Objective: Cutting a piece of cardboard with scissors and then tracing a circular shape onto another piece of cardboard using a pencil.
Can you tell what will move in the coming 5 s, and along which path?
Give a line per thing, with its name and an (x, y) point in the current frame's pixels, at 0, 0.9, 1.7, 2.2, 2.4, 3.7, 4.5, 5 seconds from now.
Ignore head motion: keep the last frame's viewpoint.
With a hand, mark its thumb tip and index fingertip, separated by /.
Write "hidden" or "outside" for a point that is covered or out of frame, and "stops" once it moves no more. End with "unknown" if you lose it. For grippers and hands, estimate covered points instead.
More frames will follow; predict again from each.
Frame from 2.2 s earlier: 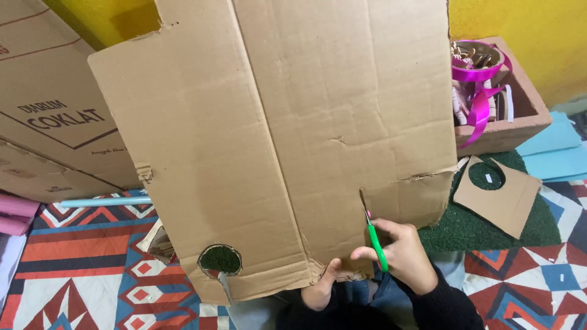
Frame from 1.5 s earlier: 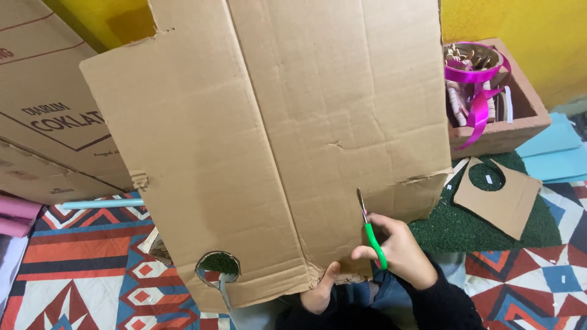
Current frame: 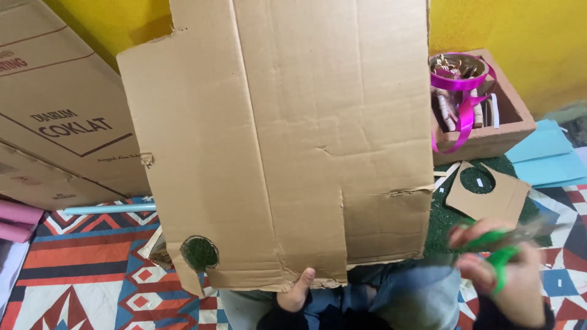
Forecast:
large cardboard sheet with a round hole: (280, 128) (343, 111) (452, 159) (442, 152) (440, 151) (432, 152) (431, 154) (428, 157)
small square cardboard piece: hidden hidden (346, 245) (341, 242) (338, 242) (337, 248) (335, 252) (335, 257)
green-handled scissors: (504, 243) (553, 239) (463, 288) (457, 286) (457, 321) (385, 259) stops
left hand: (309, 269)/(293, 247) (253, 288)/(280, 217) (316, 286)/(328, 252) (350, 257)/(343, 244) (346, 255)/(339, 243) (350, 261)/(339, 248) (351, 267)/(338, 251) (355, 271)/(339, 253)
right hand: (457, 262)/(466, 240) (501, 222)/(489, 206) (426, 262)/(428, 276) (422, 272)/(431, 270) (421, 308)/(434, 285) (369, 277)/(379, 277) (368, 275)/(374, 268) (368, 278)/(380, 271)

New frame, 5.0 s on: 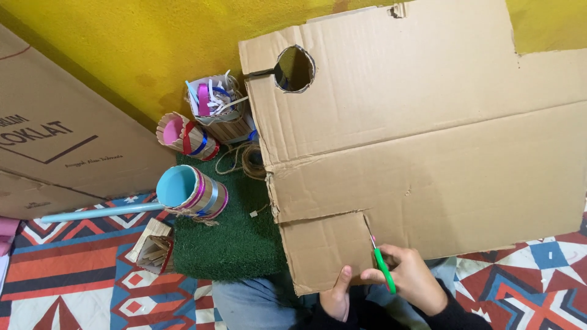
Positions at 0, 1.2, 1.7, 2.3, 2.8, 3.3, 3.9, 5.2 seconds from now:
large cardboard sheet with a round hole: (417, 142) (420, 142) (419, 150) (422, 165) (424, 175) (432, 184) (430, 187) (419, 201)
small square cardboard piece: (326, 252) (327, 259) (323, 258) (319, 268) (311, 265) (314, 270) (312, 277) (291, 252)
green-handled scissors: (378, 253) (376, 253) (371, 251) (368, 258) (363, 265) (364, 270) (363, 272) (458, 255)
left hand: (346, 267)/(329, 247) (346, 277)/(328, 258) (339, 275)/(323, 256) (337, 286)/(319, 270) (323, 283)/(310, 266) (324, 289)/(308, 269) (328, 295)/(312, 278) (291, 266)/(280, 252)
right hand: (360, 275)/(372, 266) (362, 273)/(378, 268) (354, 272)/(379, 270) (364, 270)/(362, 274) (359, 271)/(355, 276) (353, 290)/(365, 289) (362, 284)/(350, 281) (411, 255)/(437, 226)

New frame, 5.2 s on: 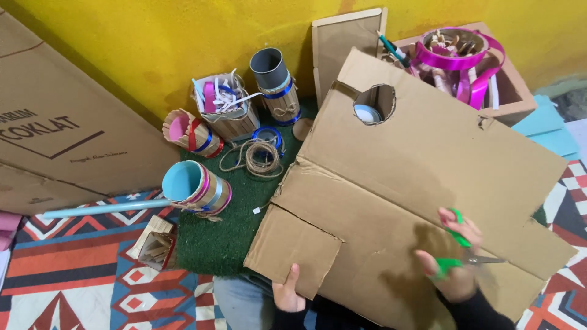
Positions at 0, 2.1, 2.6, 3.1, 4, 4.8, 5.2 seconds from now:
large cardboard sheet with a round hole: (422, 202) (513, 248) stops
small square cardboard piece: (293, 250) (323, 217) (329, 213) stops
green-handled scissors: (461, 255) hidden (410, 214) (417, 219) (374, 180) (380, 173) (375, 176)
white tape roll: hidden (399, 178) (399, 178) (394, 182) (324, 204) stops
left hand: (294, 264)/(283, 251) (336, 250)/(306, 202) (334, 249)/(340, 239) (312, 226)/(308, 213) (327, 234)/(318, 226) (320, 234)/(303, 203) (322, 231)/(310, 209)

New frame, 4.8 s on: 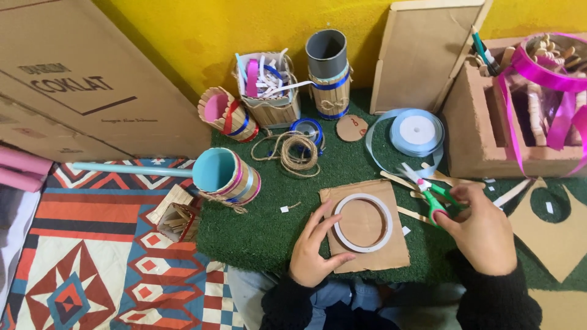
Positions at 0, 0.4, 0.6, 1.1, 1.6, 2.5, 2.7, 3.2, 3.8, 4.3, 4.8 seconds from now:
green pencil: (480, 48) (480, 48) (480, 48) (481, 39) outside (407, 236) (396, 232) (385, 236) (392, 234) (392, 232) (398, 235)
left hand: (356, 254)/(342, 216) (356, 250)/(346, 222) (358, 251)/(343, 216) (360, 250)/(343, 207) (361, 253)/(343, 207) (333, 237)/(328, 209) (311, 226)/(319, 215) (333, 237)/(326, 212) (340, 238)/(331, 217) (360, 265)/(336, 202) (369, 254)/(345, 199)
right hand: (434, 217)/(453, 196) (429, 221)/(441, 195) (438, 206)/(446, 187) (485, 53)/(493, 39) outside (375, 214)/(377, 207) (376, 213)/(376, 207) (377, 211)/(370, 212) (384, 213)/(376, 208) (383, 211)/(377, 207) (384, 209)/(378, 199)

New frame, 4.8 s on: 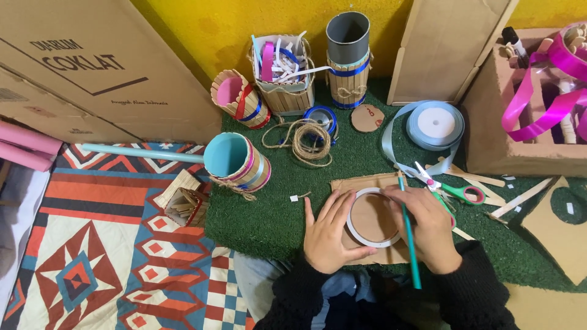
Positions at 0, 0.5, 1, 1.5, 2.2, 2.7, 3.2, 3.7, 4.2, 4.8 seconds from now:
white tape roll: (374, 217) (376, 216) (376, 216) (377, 215) (376, 217) (376, 216) (375, 216) (378, 217) (375, 216) (339, 201)
green pencil: (409, 231) (422, 206) (412, 207) (415, 211) (399, 197) (389, 211) (412, 203) (443, 204) (517, 248) (502, 244)
left hand: (378, 249)/(355, 193) (381, 244)/(359, 193) (382, 244)/(358, 193) (381, 245)/(358, 193) (382, 246)/(357, 193) (380, 247)/(359, 194) (381, 246)/(358, 194) (382, 247)/(357, 196) (379, 246)/(354, 195) (343, 230)/(315, 193)
right hand: (396, 204)/(391, 194) (376, 202)/(377, 199) (373, 200)/(375, 196) (388, 219)/(397, 225) (371, 194)/(378, 196) (360, 224)/(370, 233) (387, 211)/(400, 213) (397, 196)/(396, 196) (472, 208)/(464, 210) (473, 203)/(474, 200)

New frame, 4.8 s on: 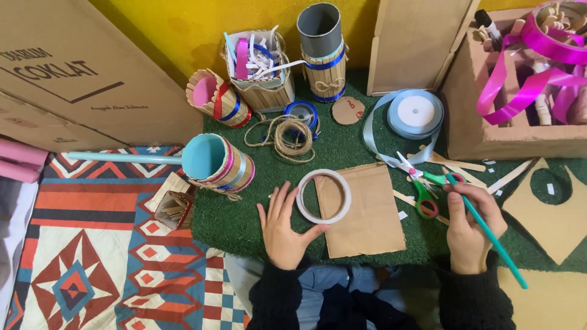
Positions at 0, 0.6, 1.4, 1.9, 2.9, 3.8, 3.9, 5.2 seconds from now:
white tape roll: (324, 196) (338, 198) (342, 201) (346, 204) stops
green pencil: (485, 229) outside (540, 93) (494, 39) stops
magenta satin ribbon: (535, 70) (535, 70) (535, 70) (560, 50) (579, 64) (586, 35) outside (580, 58)
left hand: (328, 225)/(300, 190) (334, 222)/(314, 193) (350, 240)/(324, 186) (348, 229)/(336, 210) (346, 233)/(334, 204) stops
right hand: (454, 191)/(455, 187) outside (550, 4)/(550, 26) outside (556, 134)/(565, 129) outside outside outside

